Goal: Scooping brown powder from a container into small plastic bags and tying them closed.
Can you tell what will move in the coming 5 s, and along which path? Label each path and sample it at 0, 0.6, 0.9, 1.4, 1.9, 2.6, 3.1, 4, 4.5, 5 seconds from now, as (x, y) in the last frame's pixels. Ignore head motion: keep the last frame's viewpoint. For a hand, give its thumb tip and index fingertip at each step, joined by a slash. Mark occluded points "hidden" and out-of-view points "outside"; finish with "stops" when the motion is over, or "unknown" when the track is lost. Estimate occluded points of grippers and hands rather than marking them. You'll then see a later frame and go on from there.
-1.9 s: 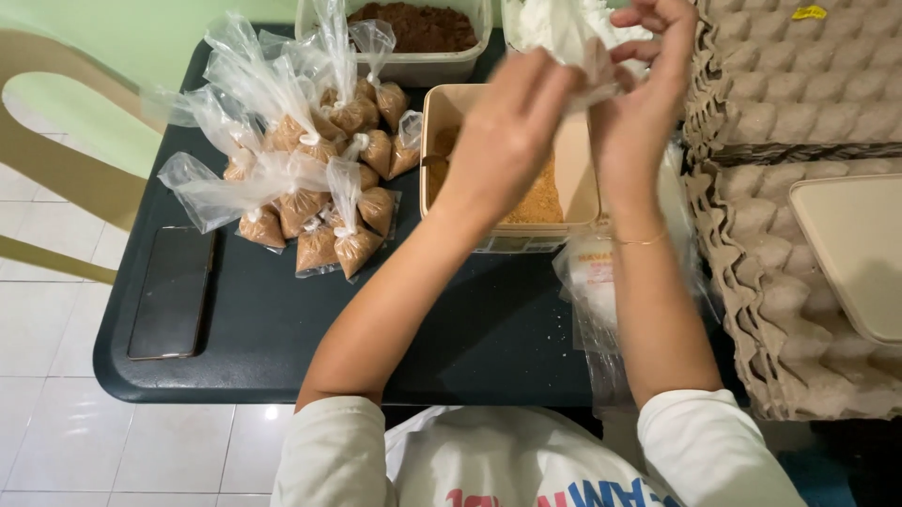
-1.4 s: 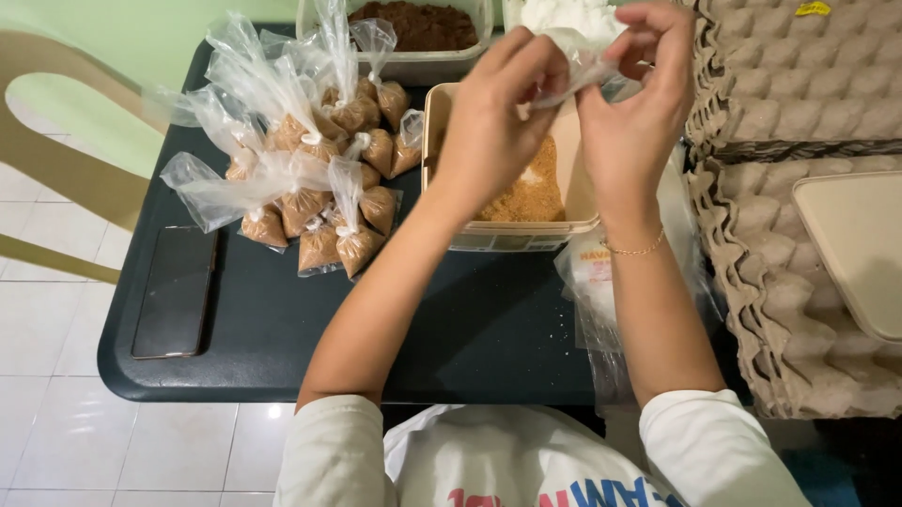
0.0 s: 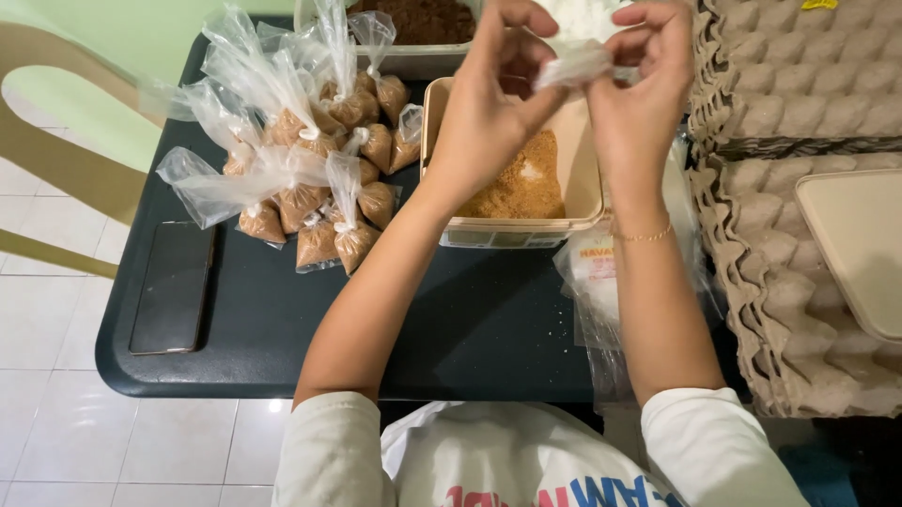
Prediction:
small clear plastic bag: (572, 66) (551, 53) (587, 43) (579, 53) (567, 60) (561, 107) (563, 112) stops
metal spoon: hidden hidden (412, 113) (462, 148) (508, 180) (509, 114) (508, 150) (506, 194) (506, 119) (499, 139)
left hand: (570, 85)/(548, 38) (544, 77)/(543, 34) (445, 148)/(445, 144) (458, 108)/(450, 121) (505, 191)/(501, 196) (446, 93)/(475, 112) (574, 110)/(555, 115) (493, 188)/(506, 197) (427, 89)/(471, 111) (557, 87)/(577, 104)
right hand: (592, 65)/(618, 22) (597, 52)/(581, 39) (628, 44)/(617, 26) (621, 46)/(606, 33) (596, 65)/(586, 43) (570, 119)/(557, 99) (575, 126)/(579, 135) (591, 114)/(570, 92) (586, 120)/(562, 104) (572, 129)/(550, 112)

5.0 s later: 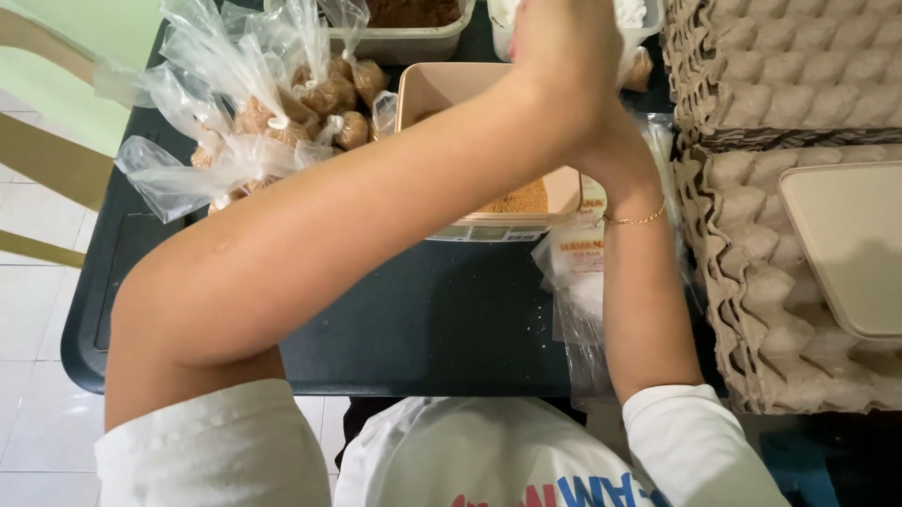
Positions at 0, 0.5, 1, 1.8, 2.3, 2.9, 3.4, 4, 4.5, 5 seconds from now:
small clear plastic bag: (541, 107) (541, 109) (544, 110) (542, 121) (543, 113) (545, 104) (546, 105) (540, 121) (536, 134) (540, 132)
metal spoon: (476, 130) (475, 144) (488, 194) (509, 89) (497, 140) (486, 183) (475, 129) hidden hidden hidden
left hand: (534, 76)/(555, 94) (447, 112)/(457, 125) (482, 188)/(484, 192) (475, 32)/(475, 50) (516, 6)/(550, 46) (472, 172)/(475, 179) (428, 106)/(459, 122) (551, 92)/(556, 84) (426, 94)/(433, 98) (479, 93)/(535, 81)
right hand: (551, 120)/(529, 102) (574, 102)/(549, 79) (576, 103)/(550, 83) (547, 109)/(536, 91) (546, 80)/(578, 127) (575, 100)/(552, 76) (571, 102)/(550, 79) (547, 109)/(541, 120) (572, 119)/(543, 106) (589, 112)/(554, 91)

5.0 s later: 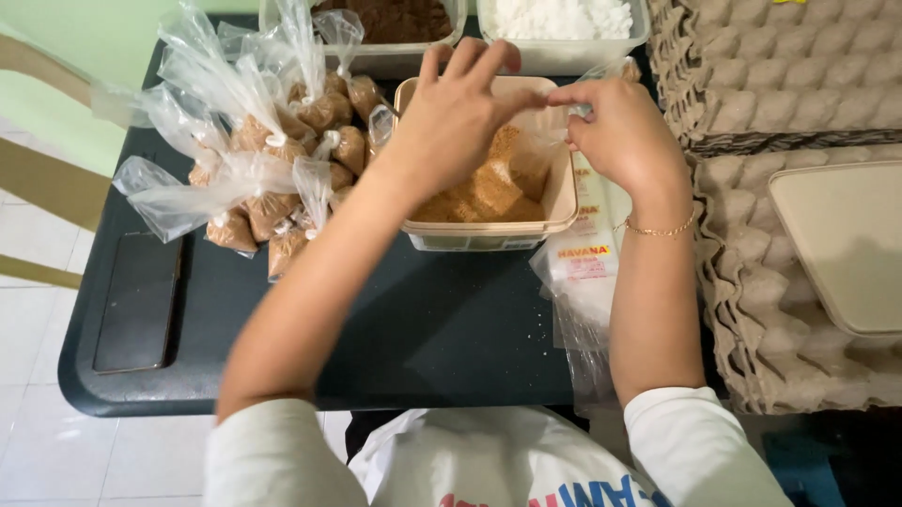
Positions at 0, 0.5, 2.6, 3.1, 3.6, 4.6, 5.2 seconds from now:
small clear plastic bag: (536, 144) (519, 154) (509, 160) (529, 157) (551, 62) (554, 77) (544, 89)
left hand: (476, 107)/(530, 94) (509, 106)/(523, 100) (442, 6)/outside (546, 161)/(520, 103) (521, 114)/(528, 138) (569, 92)/(543, 71) (531, 75)/(518, 75)
right hand: (583, 123)/(548, 104) (569, 125)/(562, 117) (484, 126)/(491, 173) (506, 153)/(509, 167) (575, 55)/(572, 44) (567, 54)/(565, 37) (547, 69)/(546, 62)

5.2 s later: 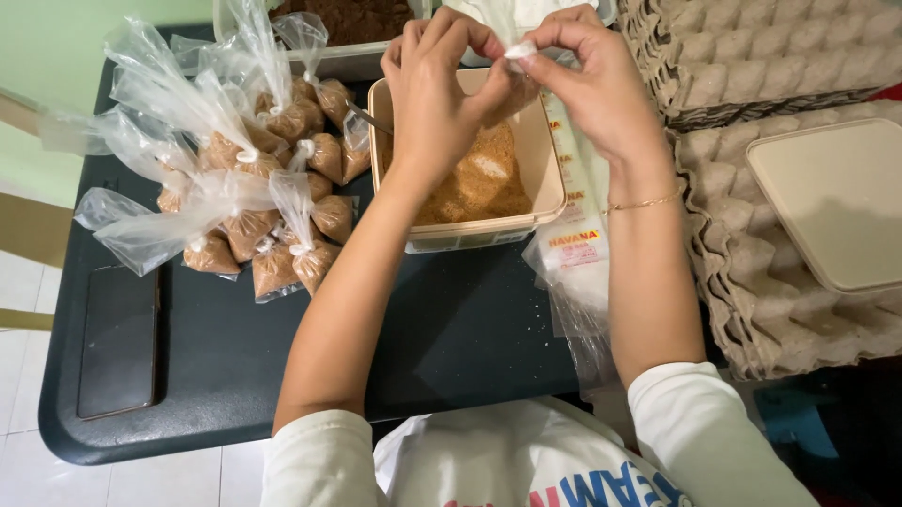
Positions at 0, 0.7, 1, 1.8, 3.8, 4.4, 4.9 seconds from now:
small clear plastic bag: (516, 77) (513, 95) (534, 86) (479, 137) (260, 90) hidden hidden
left hand: (502, 64)/(489, 65) (508, 51)/(505, 47) (528, 64)/(524, 63) (478, 25)/(474, 25) (230, 101)/(253, 89) (527, 225)/(550, 221) (573, 208)/(584, 193)
right hand: (517, 57)/(515, 50) (509, 62)/(513, 48) (537, 35)/(538, 40) (479, 100)/(471, 104) unknown

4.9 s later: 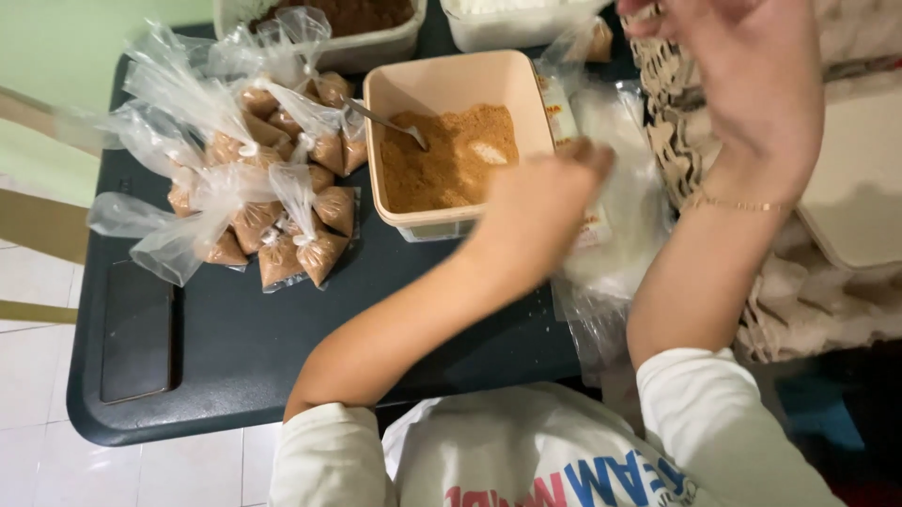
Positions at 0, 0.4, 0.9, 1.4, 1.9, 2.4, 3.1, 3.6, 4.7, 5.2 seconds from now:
metal spoon: (395, 127) (395, 127) (395, 127) (395, 127) (395, 127) (395, 127) (395, 127) (395, 127) (419, 134) (436, 157)
small clear plastic bag: (606, 166) (532, 45) (552, 92) (534, 97) (538, 93) (546, 29) (537, 45) (515, 37) (527, 33) (526, 41)
left hand: (575, 183)/(585, 168) (506, 37)/(505, 50) (503, 42)/(502, 41) (506, 46)/(496, 38) (494, 54)/(486, 37) (525, 70)/(511, 67) (507, 49)/(499, 56) (513, 36)/(488, 9) (399, 111)/(400, 102) (407, 107)/(406, 115)

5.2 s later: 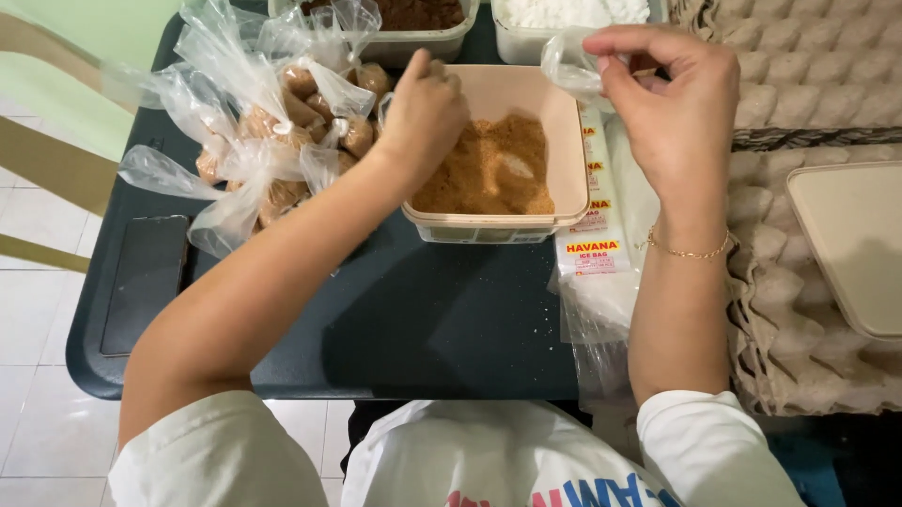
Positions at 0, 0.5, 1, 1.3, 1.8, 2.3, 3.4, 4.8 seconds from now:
metal spoon: (462, 164) (475, 188) (477, 139) (490, 85) (521, 69) (477, 150) (501, 91) (490, 193)
small clear plastic bag: (572, 65) (547, 71) (549, 80) (558, 90) (502, 88) (554, 99) (539, 113) (545, 108)
left hand: (440, 110)/(438, 118) (465, 175)/(468, 189) (422, 109)/(451, 130) (436, 54)/(426, 65) (527, 81)/(524, 94) (450, 127)/(454, 144) (455, 63)/(468, 79) (476, 182)/(484, 190)
right hand: (603, 59)/(586, 43) (568, 75)/(556, 55) (567, 85)/(553, 62) (550, 103)/(537, 71) (549, 114)/(563, 113) (574, 92)/(558, 64) (559, 116)/(535, 86) (574, 98)/(547, 70)

